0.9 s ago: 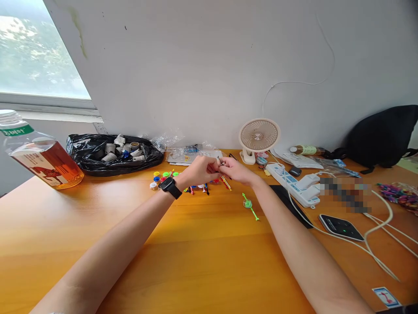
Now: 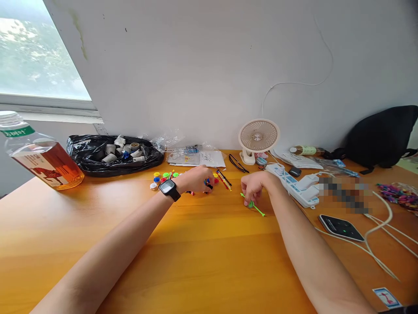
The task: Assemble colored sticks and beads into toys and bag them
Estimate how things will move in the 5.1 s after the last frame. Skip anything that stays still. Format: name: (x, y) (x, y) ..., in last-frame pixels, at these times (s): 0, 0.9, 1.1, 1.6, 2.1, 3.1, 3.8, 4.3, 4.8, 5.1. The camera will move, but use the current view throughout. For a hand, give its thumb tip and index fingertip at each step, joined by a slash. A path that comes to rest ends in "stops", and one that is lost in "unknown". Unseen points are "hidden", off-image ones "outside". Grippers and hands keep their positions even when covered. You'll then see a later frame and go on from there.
black round bead: (207, 181) (201, 188) stops
green stick: (253, 206) (220, 160) (220, 160) (220, 165) (232, 173) (228, 182) stops
green round bead: (250, 204) (219, 165) (219, 164) (219, 168) (227, 192) (219, 186) stops
left hand: (210, 190)/(213, 188) (222, 166)/(221, 163) (221, 168)/(219, 165) (219, 174)/(218, 172) (229, 196)/(229, 193) (218, 186)/(220, 182) (177, 161)/(178, 160) (139, 181)/(137, 191) (133, 183)/(138, 191) (134, 180)/(138, 192)
right hand: (247, 211)/(250, 200) (217, 164)/(219, 162) (219, 166)/(218, 163) (219, 173)/(220, 168) (233, 176)/(229, 173) (226, 179)/(224, 176) (221, 182)/(221, 179) (218, 174)/(222, 186) (240, 177)/(240, 185) (239, 178)/(239, 188)

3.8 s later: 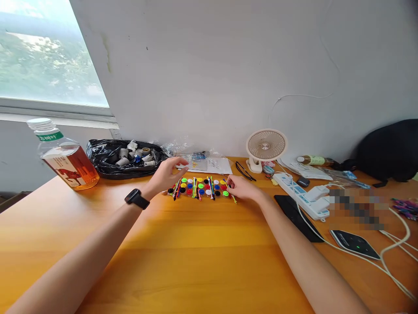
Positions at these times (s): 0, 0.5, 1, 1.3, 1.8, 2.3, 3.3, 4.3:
left hand: (187, 167)/(188, 166) (151, 186)/(148, 195) (145, 187)/(149, 195) (146, 184)/(149, 196) (163, 195)/(170, 189) (165, 198)/(172, 186) (166, 198)/(165, 198) (171, 200)/(175, 196)
right hand: (228, 189)/(228, 186) (226, 182)/(231, 194) (248, 185)/(248, 194) (247, 186)/(247, 197) (237, 186)/(246, 197) (236, 187)/(244, 199) (230, 191)/(237, 202) (227, 193)/(236, 203)

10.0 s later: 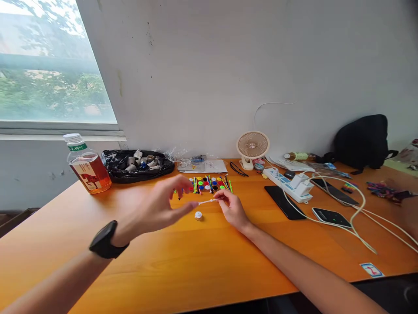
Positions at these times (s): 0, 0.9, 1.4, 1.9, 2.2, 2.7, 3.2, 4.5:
white stick: (208, 201) (197, 208) (196, 207) (201, 203) (197, 205) (195, 208) (195, 210) (199, 202)
right hand: (218, 200)/(214, 199) (207, 206)/(207, 207) (207, 206)/(207, 204) (211, 201)/(210, 198) (206, 209)/(203, 210) (202, 215)/(199, 218) (201, 219)/(198, 223) (205, 208)/(205, 212)

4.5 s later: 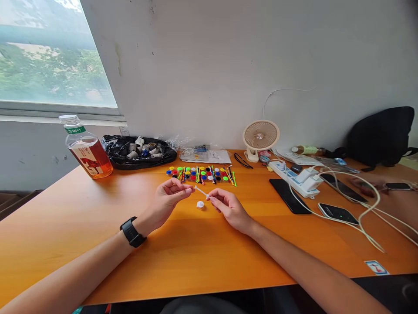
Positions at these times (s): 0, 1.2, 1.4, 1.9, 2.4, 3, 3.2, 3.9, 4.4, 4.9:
white stick: (202, 192) (199, 198) (195, 202) hidden hidden hidden hidden (200, 206) stops
left hand: (191, 191)/(182, 190) (190, 202)/(195, 198) (197, 210)/(201, 202) (202, 205)/(203, 208) (203, 206)/(202, 208) (199, 207)/(200, 210) (201, 206)/(199, 210) (178, 179)/(178, 177) (173, 183)/(174, 174) (174, 180)/(173, 177)
right hand: (209, 198)/(207, 202) (208, 199)/(206, 202) (204, 201)/(201, 204) (204, 204)/(199, 206) (203, 204)/(203, 207) (203, 206)/(203, 210) (203, 206)/(203, 208) (221, 180)/(226, 202) (219, 182)/(219, 201) (218, 182)/(218, 201)

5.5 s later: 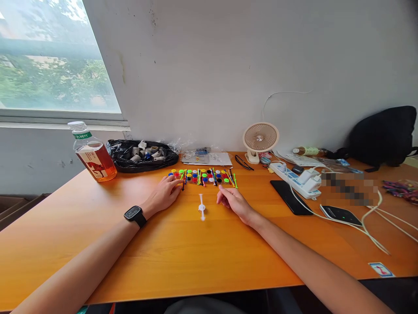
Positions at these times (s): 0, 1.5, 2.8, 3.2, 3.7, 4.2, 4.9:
white stick: (202, 208) (202, 207) (220, 200) (229, 192) stops
white round bead: (202, 208) (202, 207) (224, 197) (228, 193) stops
black stick: (183, 182) (182, 187) (196, 203) (201, 210) (200, 211) (203, 208) (205, 220)
left hand: (181, 186)/(186, 182) (179, 185)/(180, 186) (194, 197)/(195, 201) (185, 191)/(188, 187) (184, 187)/(187, 193) (191, 195)/(196, 197) (192, 200)/(196, 196)
right hand: (218, 185)/(218, 204) (213, 193)/(213, 205) (224, 198)/(220, 198) (213, 210)/(200, 206) (211, 210)/(200, 209) (219, 272)/(193, 222) (208, 216)/(206, 218)

